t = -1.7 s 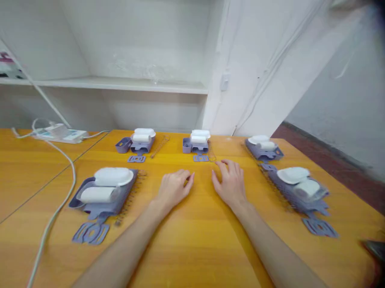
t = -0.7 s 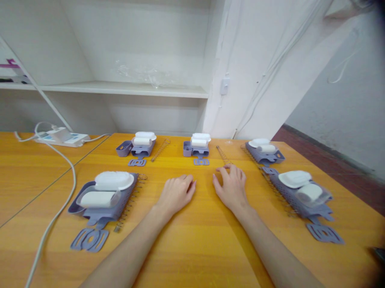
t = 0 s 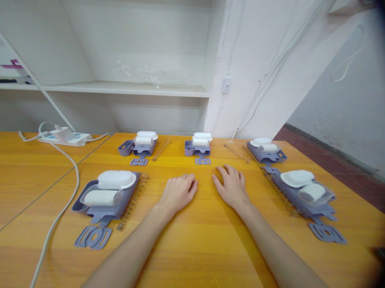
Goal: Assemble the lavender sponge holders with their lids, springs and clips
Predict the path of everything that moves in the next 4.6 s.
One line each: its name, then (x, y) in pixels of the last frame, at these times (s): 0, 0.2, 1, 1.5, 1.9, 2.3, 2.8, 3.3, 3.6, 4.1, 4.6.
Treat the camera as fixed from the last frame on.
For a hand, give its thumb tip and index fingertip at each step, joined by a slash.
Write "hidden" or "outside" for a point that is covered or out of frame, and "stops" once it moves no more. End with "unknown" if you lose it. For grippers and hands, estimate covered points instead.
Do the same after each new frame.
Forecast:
white cylindrical roller: (200, 141) (200, 141) (200, 141) (198, 146) (188, 159) (183, 174) (184, 174) stops
clear plastic cap: hidden hidden hidden (199, 146) (189, 157) (189, 158) (190, 158) (184, 156) (183, 156) (185, 163) (189, 167)
left hand: (197, 182)/(192, 186) (196, 182)/(192, 185) (196, 182)/(191, 185) (195, 181)/(191, 184) (192, 176)/(190, 177) (189, 172)/(184, 169) (192, 175)/(181, 162) (190, 176)/(183, 162) (191, 176)/(183, 162) (188, 177)/(183, 163) (190, 175)/(186, 164)
right hand: (215, 176)/(218, 168) (216, 176)/(217, 168) (212, 170)/(214, 158) (203, 150)/(205, 149) (207, 166)/(209, 170) (210, 168)/(212, 172) (200, 177)/(200, 156) (195, 177)/(193, 157) (198, 172)/(196, 160) (193, 164)/(189, 156) (193, 168)/(193, 170)

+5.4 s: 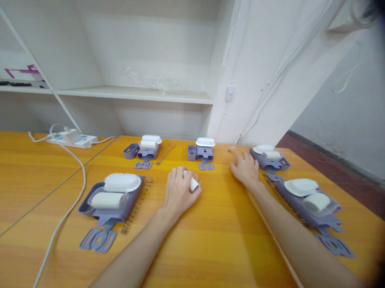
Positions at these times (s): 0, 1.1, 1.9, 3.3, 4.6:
metal coil spring: (237, 155) (222, 173) stops
white cylindrical roller: (191, 182) (186, 180) (183, 179) (191, 184) (238, 185)
white oval lid: (206, 142) (203, 142) (192, 171) (186, 168) (187, 170)
lavender slotted holder body: (205, 153) (205, 153) (205, 153) (217, 180) (215, 187)
left hand: (197, 183)/(194, 177) (190, 181)/(190, 174) (189, 174)/(182, 168) (202, 185)/(192, 175) (210, 200)/(216, 193)
right hand: (233, 162)/(236, 156) (205, 146)/(209, 139) (194, 172)/(196, 172) (218, 201)/(213, 187) (234, 185)/(239, 180)

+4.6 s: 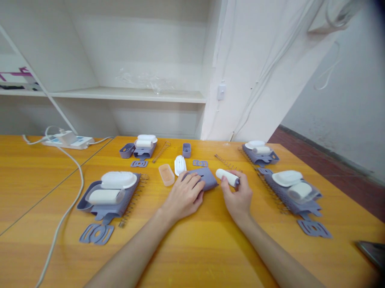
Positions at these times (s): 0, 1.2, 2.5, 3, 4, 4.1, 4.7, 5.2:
white cylindrical roller: (227, 178) (222, 178) (215, 181) stops
left hand: (202, 192)/(207, 186) (208, 196)/(202, 183) (210, 198)/(201, 179) (211, 199)/(203, 180) (210, 200)/(202, 180) stops
right hand: (224, 178)/(229, 173) (223, 171)/(221, 166) (214, 176)/(211, 171) (214, 176)/(210, 171) (214, 176)/(210, 170) (214, 176)/(210, 170) (214, 177)/(210, 170) (203, 200)/(209, 173)

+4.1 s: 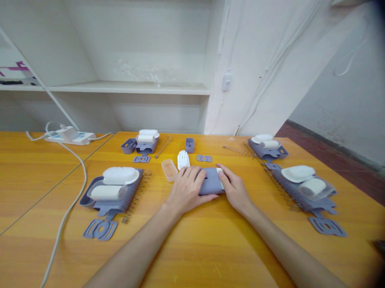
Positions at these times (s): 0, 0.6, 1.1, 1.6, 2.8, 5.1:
white cylindrical roller: (220, 178) (220, 178) (221, 179) (223, 181) (221, 179) (224, 189)
left hand: (216, 196)/(207, 175) (216, 196)/(207, 175) (214, 195)/(205, 175) (213, 196)/(208, 175) (212, 192)/(206, 166) (216, 210)/(204, 174)
right hand: (220, 171)/(215, 165) (220, 172)/(216, 165) (209, 196)/(214, 168) (211, 197)/(218, 169) (210, 193)/(221, 162) unknown

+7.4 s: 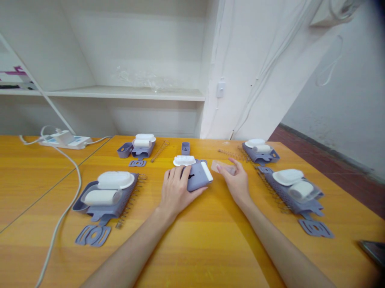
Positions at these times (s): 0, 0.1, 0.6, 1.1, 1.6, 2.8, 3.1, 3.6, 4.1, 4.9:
white cylindrical roller: (207, 171) (207, 171) (211, 176) (209, 174) (209, 178) (214, 181) (213, 181) (212, 183) (208, 179) (209, 181)
clear plastic cap: (222, 167) (223, 167) (215, 176) (212, 175) (211, 179) (216, 182) (216, 182) (215, 184) (209, 181) (210, 182)
left hand: (204, 188)/(193, 167) (203, 187)/(192, 166) (205, 191)/(197, 167) (206, 192)/(198, 169) (207, 194)/(198, 175) (185, 169)/(186, 173) (182, 169)/(180, 172) (180, 167)/(184, 171) (177, 167)/(182, 169) (182, 168)/(182, 172)
right hand: (220, 167)/(227, 160) (220, 167)/(227, 160) (214, 173)/(217, 159) (208, 174)/(209, 164) (212, 171)/(208, 173) (222, 166)/(219, 175) (222, 166)/(216, 172) (218, 167)/(210, 167) unknown

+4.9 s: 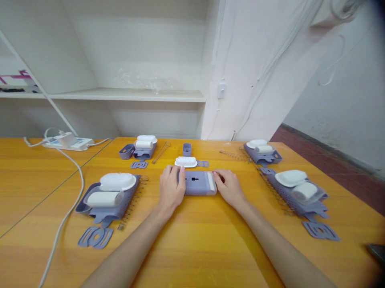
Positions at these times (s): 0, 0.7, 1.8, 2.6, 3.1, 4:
metal coil spring: (234, 156) (232, 156) (220, 168) stops
white cylindrical roller: (211, 182) (212, 182) (211, 182) (222, 187) stops
clear plastic cap: (212, 183) (213, 184) (212, 184) (224, 188) stops
lavender slotted holder body: (195, 183) (195, 183) (195, 183) (203, 187) stops
left hand: (183, 170)/(184, 173) (187, 173)/(186, 172) (187, 173)/(185, 172) (189, 175)/(193, 173) (180, 168)/(178, 166) (188, 167)/(181, 156)
right hand: (215, 173)/(212, 175) (229, 170)/(233, 159) (222, 174)/(222, 170) (228, 169)/(223, 168) (230, 169)/(225, 167) (232, 168)/(226, 168)

